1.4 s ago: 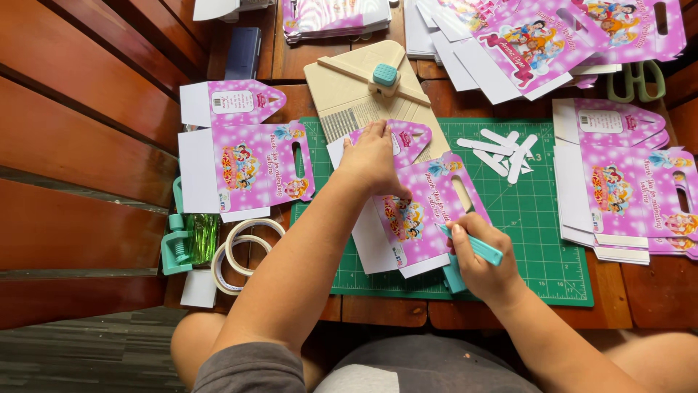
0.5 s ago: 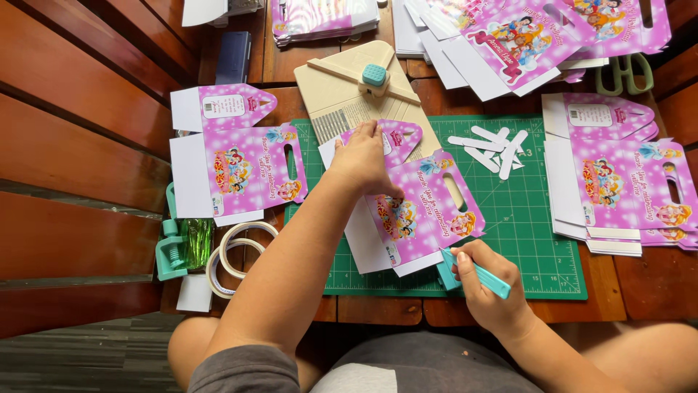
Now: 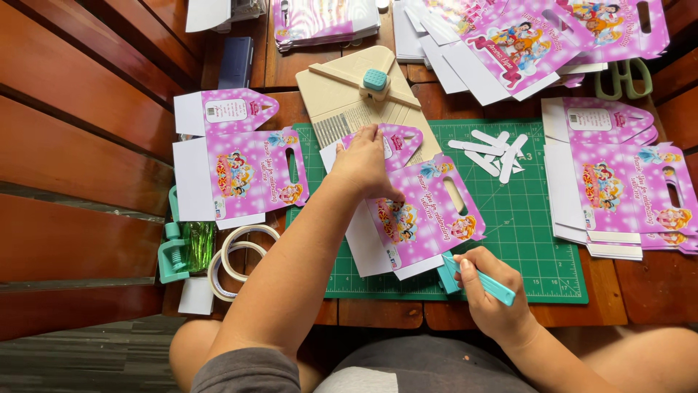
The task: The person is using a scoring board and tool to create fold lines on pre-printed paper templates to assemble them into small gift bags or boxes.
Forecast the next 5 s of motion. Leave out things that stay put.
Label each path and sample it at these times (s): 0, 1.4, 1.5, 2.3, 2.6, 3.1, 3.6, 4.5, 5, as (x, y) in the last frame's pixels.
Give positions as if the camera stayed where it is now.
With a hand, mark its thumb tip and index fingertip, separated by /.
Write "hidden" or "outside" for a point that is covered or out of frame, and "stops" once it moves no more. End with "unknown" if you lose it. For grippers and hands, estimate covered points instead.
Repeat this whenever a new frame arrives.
pink princess box template with white label: (399, 198) (400, 197) (403, 194) (422, 222) (424, 247) (410, 206) (397, 206) (352, 163) (355, 163)
teal scoring tool: (486, 283) (503, 215) (510, 216) (568, 217) (553, 231) (523, 216) (511, 213) (430, 169) (445, 165)
left hand: (407, 204)/(379, 128) (388, 208)/(356, 162) (373, 214)/(341, 174) (369, 198)/(361, 198) (376, 210)/(374, 208) (371, 204)/(367, 190) (365, 209)/(352, 191) (398, 188)/(387, 143) (403, 190)/(386, 140)
right hand: (466, 262)/(456, 268) (476, 223)/(477, 215) (481, 222)/(483, 213) (527, 219)/(522, 209) (519, 245)/(509, 238) (490, 230)/(482, 220) (470, 227)/(477, 202) (420, 185)/(413, 175) (424, 185)/(422, 170)

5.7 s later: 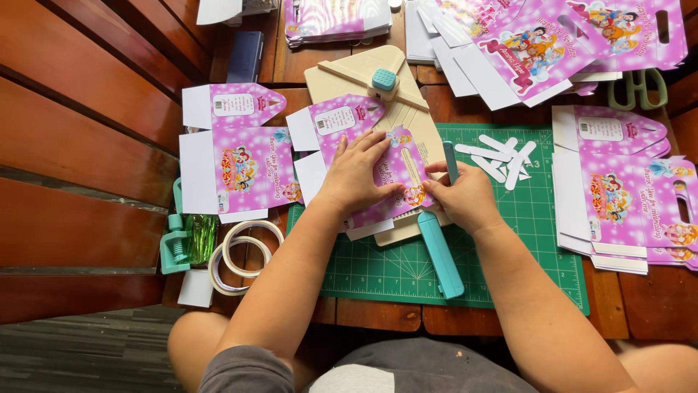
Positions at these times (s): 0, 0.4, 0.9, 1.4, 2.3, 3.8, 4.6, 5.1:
teal scoring tool: (452, 165) (451, 166) (450, 166) (449, 167) (466, 149) (419, 123) (427, 141) (448, 141)
right hand: (426, 182)/(427, 170) (425, 185)/(426, 171) (425, 185)/(425, 170) (426, 186)/(425, 170) (446, 149)/(435, 164) (396, 115)/(404, 122) (404, 131)/(410, 141) (422, 131)/(422, 139)

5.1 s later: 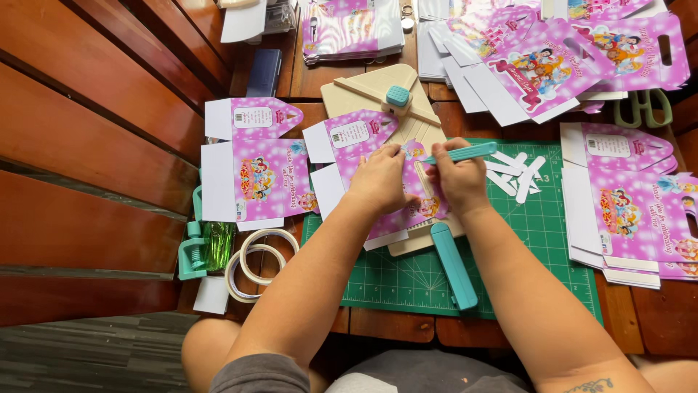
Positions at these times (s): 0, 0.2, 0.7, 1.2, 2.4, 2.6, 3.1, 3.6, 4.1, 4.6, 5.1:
teal scoring tool: (460, 154) (481, 174) (469, 197) (466, 197) (468, 214) (473, 221) (512, 208) (532, 224) (558, 246) (595, 275) (527, 266)
left hand: (418, 202)/(403, 154) (420, 202)/(402, 153) (422, 203)/(403, 152) (420, 204)/(403, 153) (422, 204)/(403, 152) (421, 203)/(404, 152) (421, 204)/(402, 152) (420, 203)/(400, 152) (420, 203)/(400, 151) (413, 194)/(391, 150) (364, 211)/(320, 173)
right hand: (435, 144)/(435, 151) (449, 162)/(450, 173) (437, 183)/(440, 191) (434, 184)/(437, 192) (438, 198)/(442, 211) (440, 204)/(445, 216) (480, 193)/(479, 206) outside outside (619, 259)/(526, 266) (512, 245)/(488, 255)

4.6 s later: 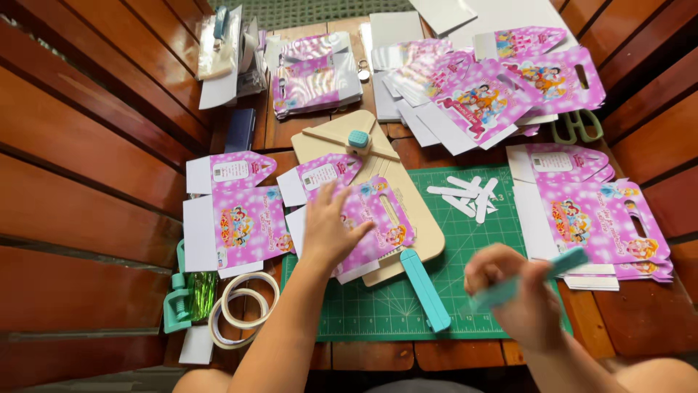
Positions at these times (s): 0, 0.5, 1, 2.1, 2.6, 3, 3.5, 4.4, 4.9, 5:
pink princess box template with white label: (344, 216) (343, 214) (294, 212) (237, 209) stops
teal scoring tool: (526, 281) (489, 280) (491, 278) (509, 230) (520, 115) (537, 109) (593, 147) (507, 230) (462, 259) (463, 260)
pink princess box template with name ribbon: (461, 98) (461, 98) (461, 98) (461, 98) (461, 98) (465, 94) (499, 90) (403, 206) (377, 201) (371, 201)
left hand: (377, 224)/(354, 187) (337, 245)/(294, 214) (260, 227)/(242, 207) (359, 241)/(349, 225) (360, 245)/(360, 235) (359, 244)/(359, 234) (358, 243)/(355, 236) (310, 236)/(313, 221) (354, 239)/(346, 223) (347, 239)/(338, 222)
right hand: (540, 263)/(472, 279) (472, 262)/(455, 274) (470, 262)/(454, 275) (485, 211)/(472, 229) (504, 126)/(526, 127) (511, 122)/(518, 122) (559, 141)/(569, 137) (480, 230)/(481, 224) (436, 257)/(440, 252) (435, 260)/(439, 250)

